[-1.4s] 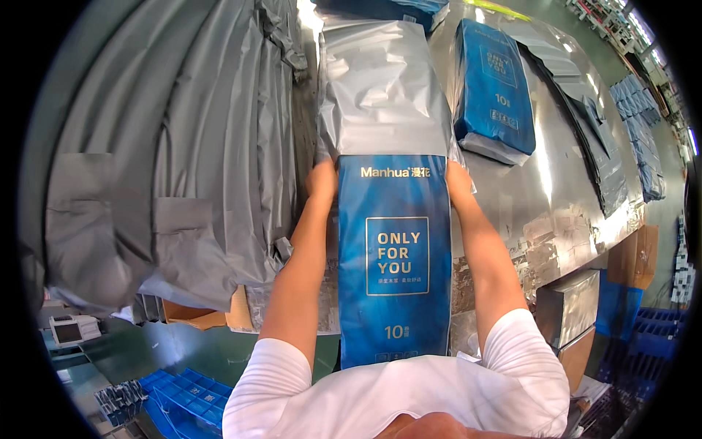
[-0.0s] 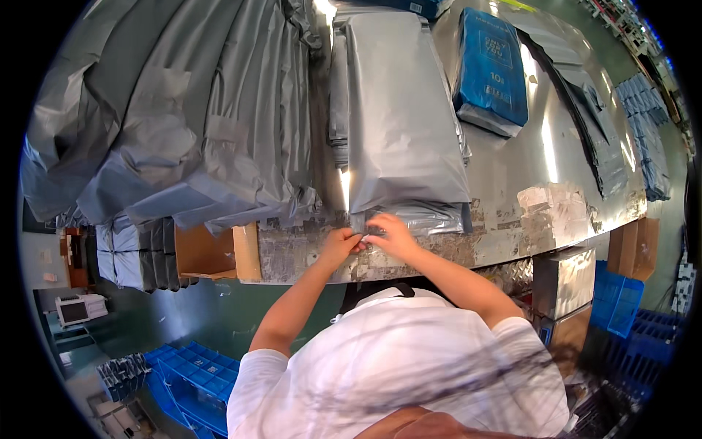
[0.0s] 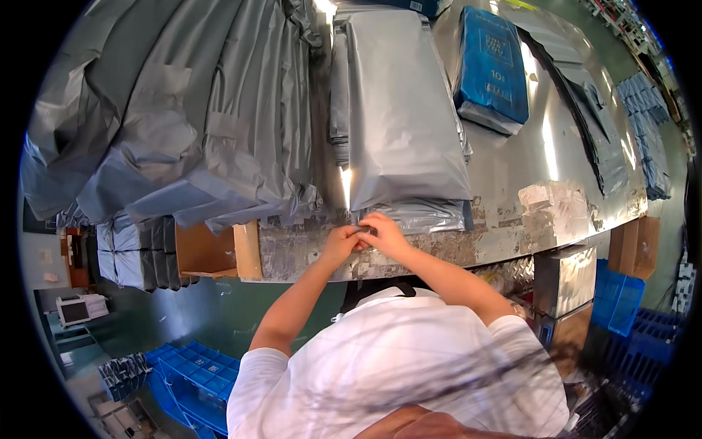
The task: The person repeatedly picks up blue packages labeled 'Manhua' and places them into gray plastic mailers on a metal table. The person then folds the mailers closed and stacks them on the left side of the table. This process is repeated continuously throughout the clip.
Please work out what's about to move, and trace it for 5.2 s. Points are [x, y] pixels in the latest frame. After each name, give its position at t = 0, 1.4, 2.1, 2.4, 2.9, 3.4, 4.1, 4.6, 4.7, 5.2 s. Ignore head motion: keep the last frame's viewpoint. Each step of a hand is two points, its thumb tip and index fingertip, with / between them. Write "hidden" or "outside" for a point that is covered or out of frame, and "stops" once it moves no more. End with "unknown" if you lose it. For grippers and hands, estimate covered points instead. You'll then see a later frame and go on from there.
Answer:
gray plastic mailer: [403, 116] [398, 126] [409, 169] [409, 168] [407, 167] [402, 151] hidden [100, 23] [110, 19] [96, 20]
left hand: [362, 233]/[365, 238] [342, 221]/[349, 214] [377, 296]/[373, 281] [369, 265]/[370, 270] [374, 243]/[368, 235] [385, 219]/[357, 180] unknown
right hand: [364, 230]/[366, 225] [472, 208]/[469, 201] [502, 224]/[499, 231] [501, 217]/[500, 225] [472, 213]/[475, 198] [471, 205]/[439, 206] unknown

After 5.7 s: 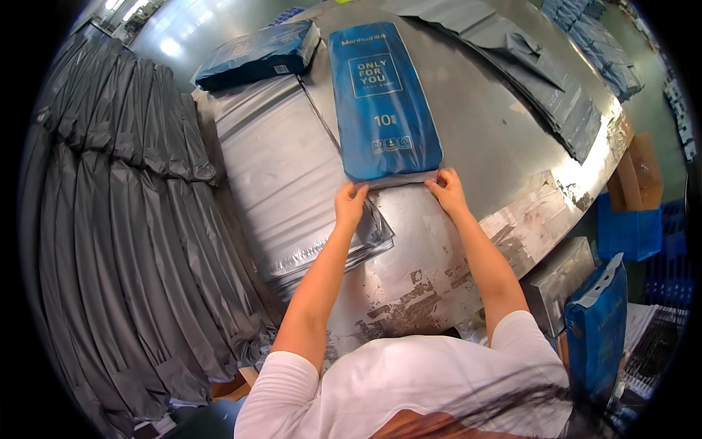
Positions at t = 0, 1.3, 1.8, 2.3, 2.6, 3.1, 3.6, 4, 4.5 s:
blue Manhua package: [382, 103] [334, 308] [332, 328] [336, 316] [331, 310] [357, 363] hidden hidden hidden
gray plastic mailer: [291, 176] [291, 176] [291, 176] [269, 183] [272, 192] [317, 260] [303, 226] [292, 256] [295, 259]
left hand: [363, 189]/[360, 188] [286, 356]/[291, 345] [279, 284]/[274, 274] [260, 238]/[260, 234] [272, 259]/[272, 255] [329, 356]/[326, 355] [328, 330]/[326, 336] [324, 339]/[328, 340] [321, 354]/[323, 351]
right hand: [430, 179]/[435, 176] [383, 293]/[383, 267] [394, 287]/[392, 282] [349, 194]/[351, 188] [360, 214]/[357, 209] [420, 320]/[421, 316] [431, 293]/[434, 291] [330, 343]/[329, 336] [484, 347]/[481, 342]

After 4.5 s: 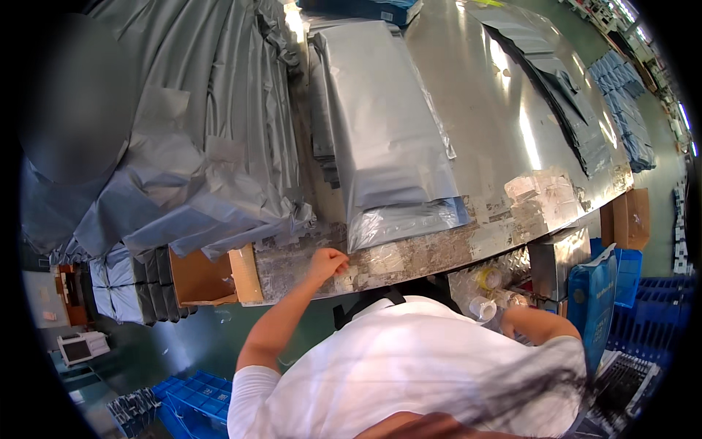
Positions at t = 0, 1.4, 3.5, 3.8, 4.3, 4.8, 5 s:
gray plastic mailer: [386, 134] [397, 150] hidden hidden hidden hidden hidden
blue Manhua package: [592, 307] [592, 307] [592, 307] [592, 307] [592, 312] [526, 145] [495, 104]
left hand: [346, 260]/[347, 260] [340, 227]/[332, 219] unknown
right hand: [493, 304]/[489, 300] [458, 202]/[455, 197] outside [461, 161]/[463, 153] [575, 256]/[576, 256] [557, 111]/[561, 109] [540, 138]/[525, 143]

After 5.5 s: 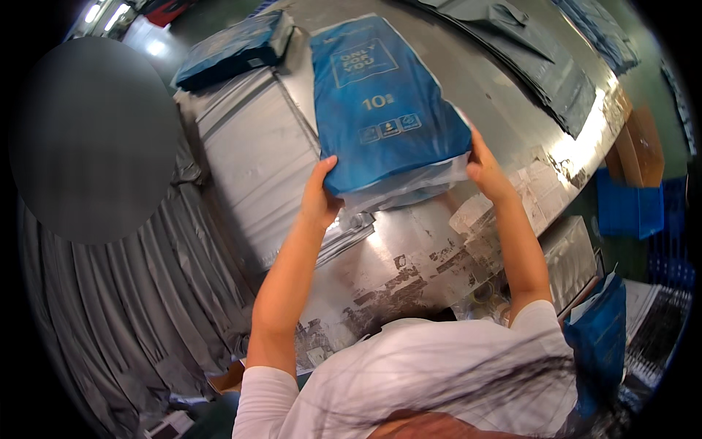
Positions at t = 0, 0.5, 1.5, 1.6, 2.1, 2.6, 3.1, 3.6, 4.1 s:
blue Manhua package: [384, 110] [366, 204] [319, 315] [325, 315] [322, 311] [305, 321] [320, 309] [362, 330] hidden
gray plastic mailer: [269, 165] [269, 165] [269, 165] [269, 165] [257, 171] [252, 188] [266, 188] [301, 240] [291, 220]
left hand: [331, 156]/[346, 151] [277, 186]/[315, 172] [254, 258]/[252, 249] [258, 252]/[256, 243] [257, 241]/[256, 241] [247, 259]/[243, 256] [257, 254]/[261, 250] [317, 329]/[315, 325] [316, 324]/[315, 330]
right hand: [466, 161]/[459, 114] [480, 197]/[482, 147] [380, 341]/[370, 298] [391, 341]/[376, 308] [333, 194]/[338, 192] [334, 212]/[325, 203] [346, 213]/[344, 205] [403, 304]/[408, 298] [405, 288]/[414, 288]

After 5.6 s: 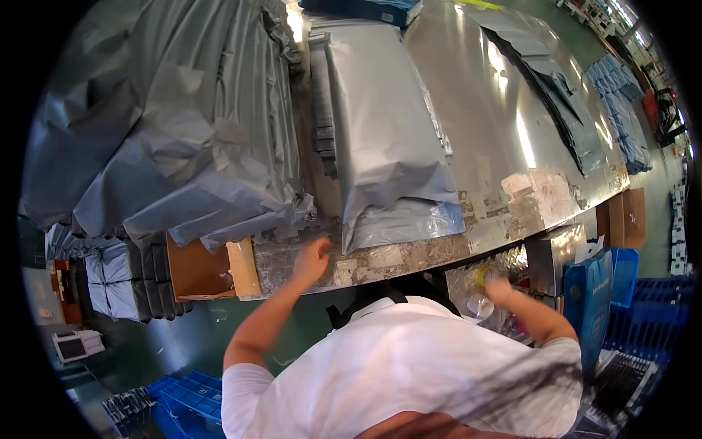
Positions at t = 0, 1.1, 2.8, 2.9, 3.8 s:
gray plastic mailer: [389, 137] [384, 155] hidden hidden hidden
blue Manhua package: [589, 307] [589, 307] [589, 307] [589, 307] [572, 209]
left hand: [326, 255]/[330, 248] [338, 228]/[334, 224] unknown
right hand: [490, 289]/[484, 278] [447, 202]/[445, 199] unknown

